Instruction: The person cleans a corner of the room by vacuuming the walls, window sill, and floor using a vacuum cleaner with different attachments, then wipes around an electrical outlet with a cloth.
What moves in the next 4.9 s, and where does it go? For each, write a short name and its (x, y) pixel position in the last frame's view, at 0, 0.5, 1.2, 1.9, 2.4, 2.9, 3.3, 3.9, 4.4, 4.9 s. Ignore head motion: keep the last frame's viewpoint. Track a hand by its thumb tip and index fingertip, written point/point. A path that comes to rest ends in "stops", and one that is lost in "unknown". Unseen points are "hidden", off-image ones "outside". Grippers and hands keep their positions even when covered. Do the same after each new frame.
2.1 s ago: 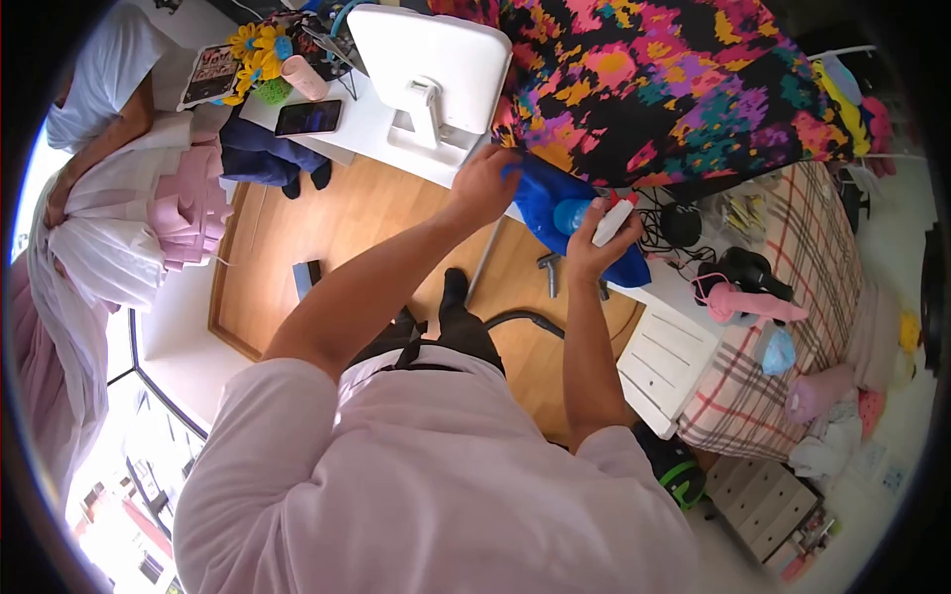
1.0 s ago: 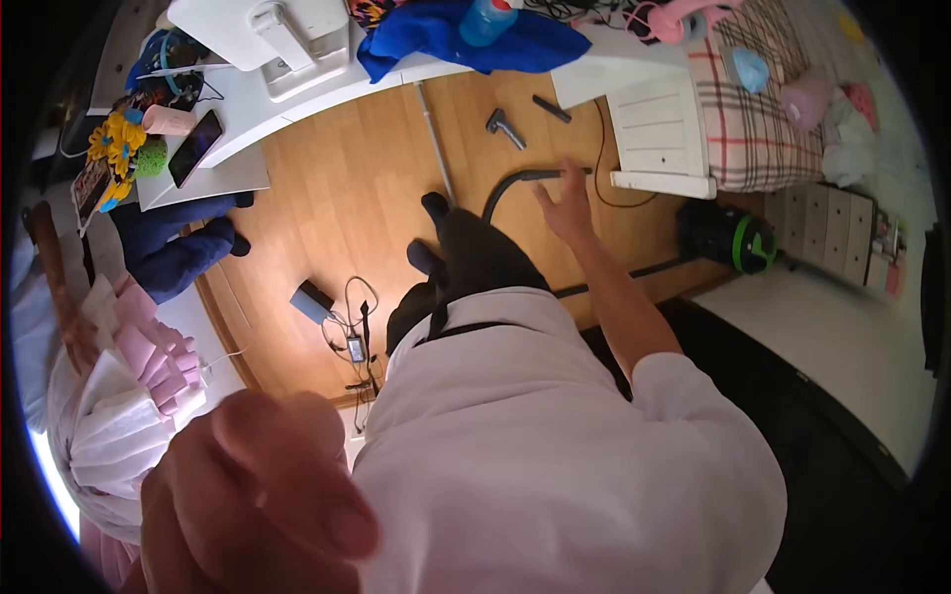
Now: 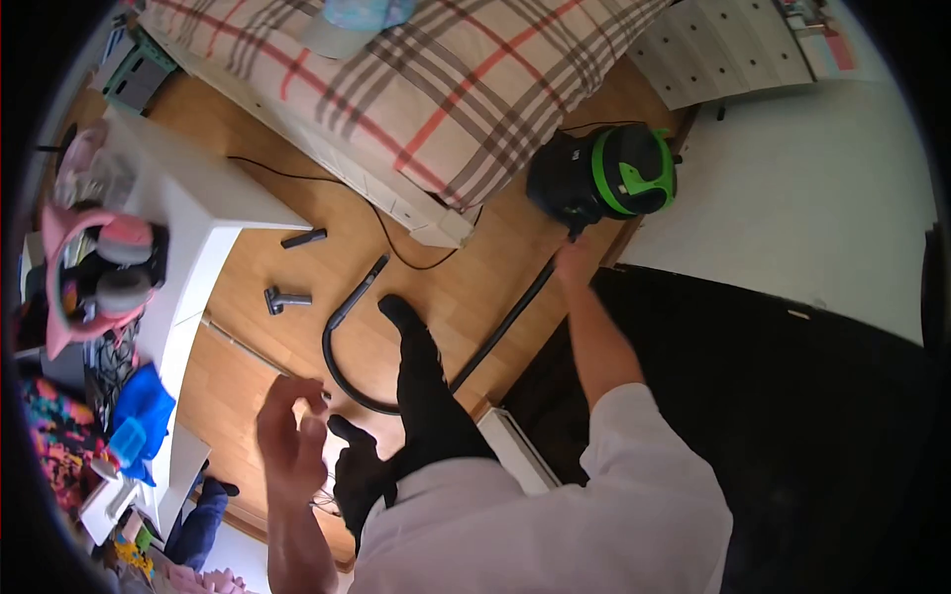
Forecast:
small blue cloth: hidden hidden hidden hidden hidden hidden hidden (87, 479) hidden outside
black vacuum hose with handle: (354, 297) (354, 297) (362, 353) (344, 520) (354, 554) (366, 573) (375, 586) outside outside outside
black and green vacuum canister: (602, 175) (642, 187) (538, 243) (516, 316) (443, 448) outside hidden hidden hidden hidden
left hand: (315, 412)/(320, 388) (349, 334)/(338, 332) (360, 357)/(351, 349) (349, 532)/(330, 537) (353, 573)/(346, 577) outside/(349, 593) outside outside outside outside
right hand: (566, 235)/(567, 237) (660, 175)/(667, 172) (544, 288)/(577, 269) (522, 344)/(556, 322) (414, 374)/(422, 349) unknown

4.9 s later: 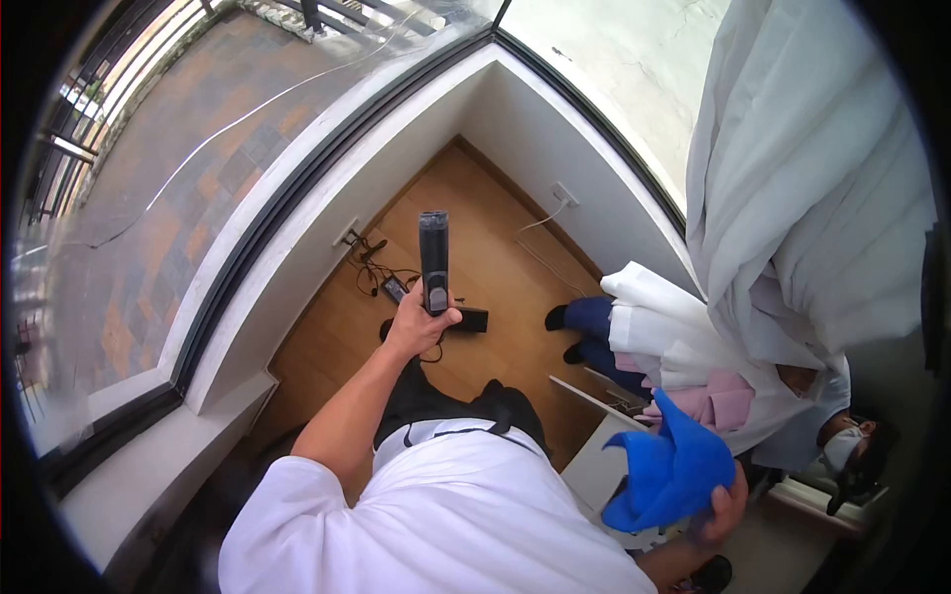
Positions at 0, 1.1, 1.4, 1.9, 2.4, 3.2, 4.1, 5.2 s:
small blue cloth: (669, 472) (493, 191) (537, 156) (587, 147) stops
black vacuum hose with handle: (434, 279) (483, 174) (490, 151) (492, 142) (490, 135) (494, 145) (490, 152) (470, 127)
left hand: (465, 314)/(445, 298) (473, 208)/(462, 198) (481, 178)/(469, 165) (484, 172)/(471, 158) (489, 169)/(473, 156) (487, 173)/(476, 161) (486, 175)/(477, 167) (470, 159)/(453, 148)
right hand: (721, 492)/(713, 454) (497, 157)/(488, 171) (565, 150)/(554, 146) (620, 144)/(625, 149) (617, 137)/(618, 142) stops

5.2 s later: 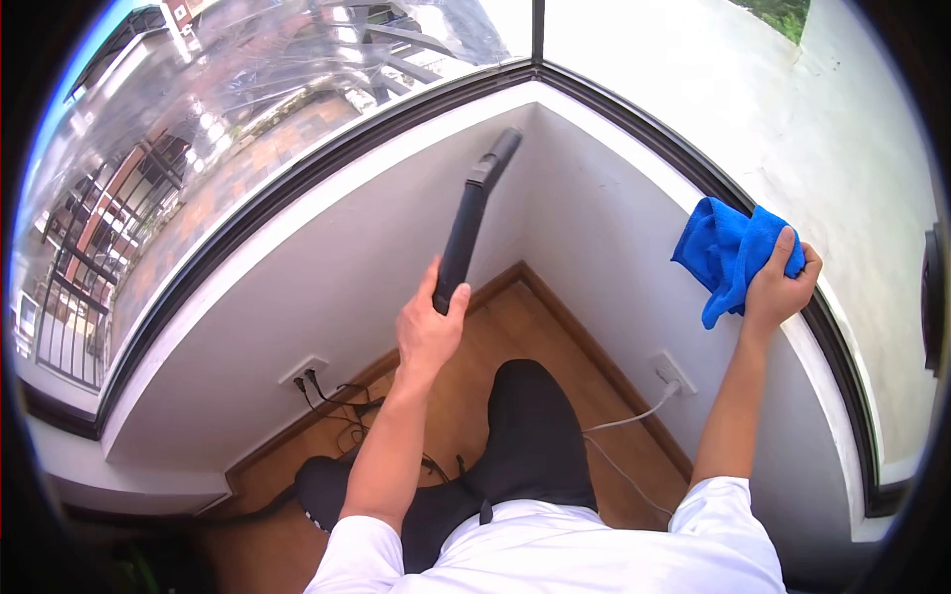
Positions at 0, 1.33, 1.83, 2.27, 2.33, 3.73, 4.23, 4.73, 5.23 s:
small blue cloth: (731, 255) (727, 254) (743, 242) hidden hidden hidden (523, 388) stops
black vacuum hose with handle: (471, 217) (526, 239) (517, 264) hidden hidden (259, 510) (257, 535) (278, 571) outside
gray vacuum brush attachment: hidden hidden hidden outside outside outside outside outside (189, 572)
left hand: (464, 287)/(436, 260) (522, 298)/(508, 283) (510, 314)/(502, 295) unknown

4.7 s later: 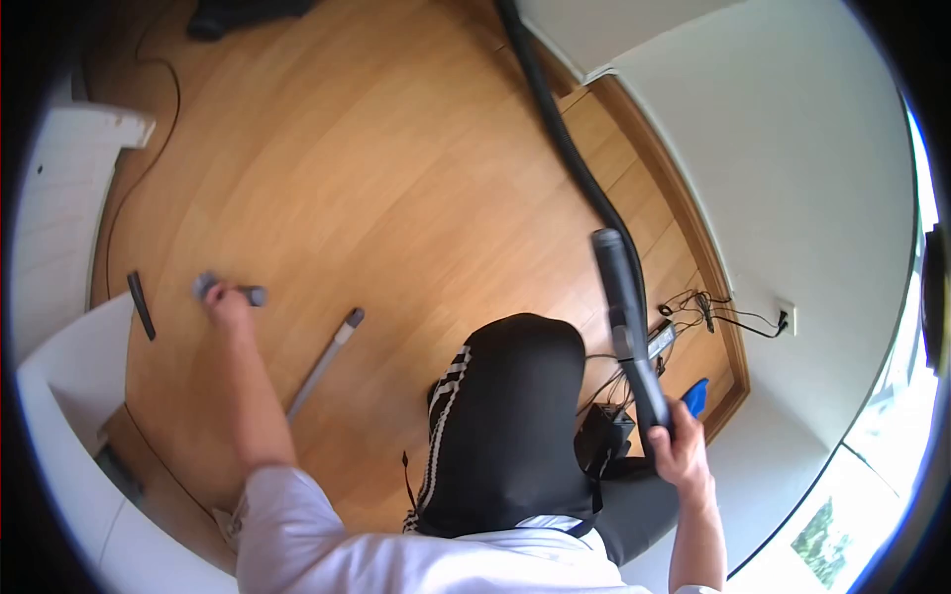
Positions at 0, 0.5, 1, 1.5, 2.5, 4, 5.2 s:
black vacuum hose with handle: (632, 349) (621, 413) (646, 499) (779, 478) (768, 457) (774, 461) (792, 466)
gray vacuum brush attachment: (223, 290) (661, 116) hidden (878, 438) (798, 467) (813, 449) (822, 468)
left hand: (238, 279)/(233, 281) (689, 162)/(567, 90) unknown
right hand: (648, 429)/(660, 400) (636, 493)/(659, 456) (652, 526)/(675, 500) (722, 501)/(726, 489) (779, 519)/(779, 529) (797, 451)/(794, 440) (805, 460)/(803, 452)

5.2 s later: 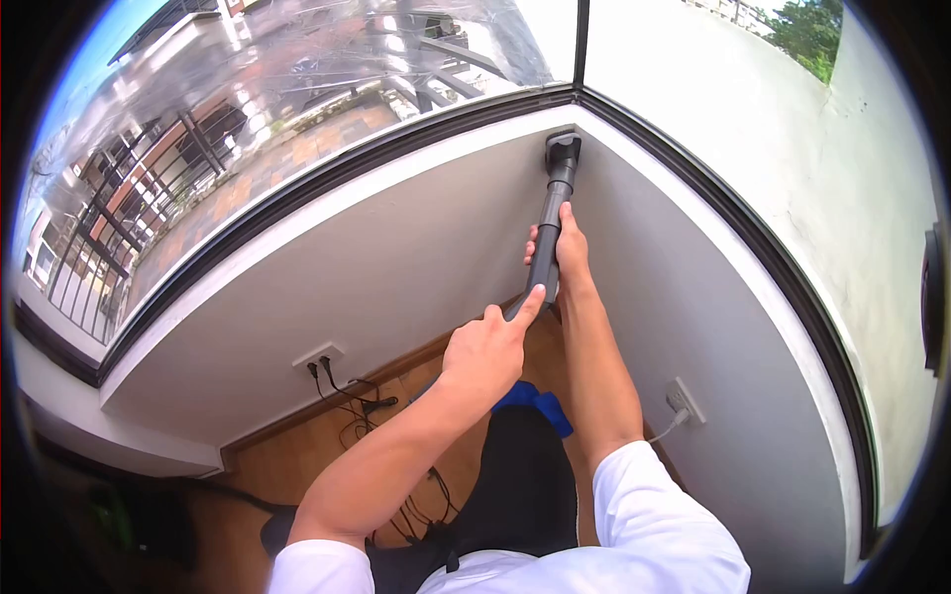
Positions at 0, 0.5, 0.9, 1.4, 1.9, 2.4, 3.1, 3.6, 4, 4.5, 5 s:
black vacuum hose with handle: (541, 275) (497, 311) (416, 387) (431, 406) (483, 399) (541, 315) (540, 316) (527, 303) (500, 310) (515, 350) (517, 391)
gray vacuum brush attachment: (562, 157) (508, 178) (391, 239) (399, 273) (482, 285) (618, 173) (623, 184) (611, 174) (589, 166) (638, 195) (639, 232)
left hand: (503, 347)/(526, 293) (470, 409)/(477, 349) (433, 450)/(402, 408) (455, 455)/(419, 416) (492, 439)/(466, 398) (533, 364)/(538, 333) (528, 343)/(537, 347) (517, 326)/(523, 333) (485, 339)/(498, 339) (494, 405)/(495, 371) (513, 445)/(492, 399)
right hand: (564, 208)/(538, 228) (509, 237)/(487, 261) (396, 303)/(408, 296) (404, 327)/(426, 309) (473, 318)/(484, 323) (567, 225)/(575, 236) (568, 248)/(594, 251) (555, 237)/(580, 237) (524, 234)/(553, 232) (591, 304)/(599, 292) (688, 208)/(633, 205)

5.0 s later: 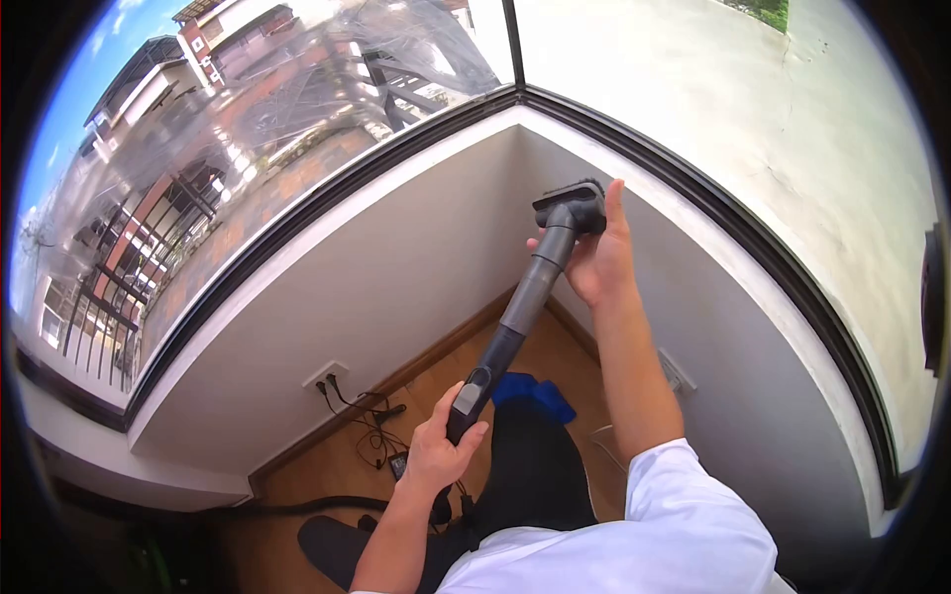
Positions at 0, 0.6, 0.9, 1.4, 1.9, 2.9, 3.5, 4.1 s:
black vacuum hose with handle: (484, 377) (413, 379) (272, 386) (283, 320) (235, 357) (136, 478) (130, 468) (107, 462)
gray vacuum brush attachment: (568, 217) (424, 136) (496, 145) (593, 204) (593, 206) (338, 414) (341, 470) (349, 473)
left hand: (486, 426)/(464, 387) (425, 457)/(420, 423) (297, 427)/(298, 410) (275, 288)/(266, 304) (222, 315)/(223, 331) (121, 452)/(133, 463) (117, 441)/(127, 454) (93, 443)/(102, 453)
right hand: (612, 185)/(564, 193) (453, 128)/(441, 138) (485, 131)/(481, 135) (578, 216)/(587, 167) (583, 212)/(592, 172) (343, 433)/(325, 394) (336, 483)/(331, 448) (344, 489)/(341, 454)

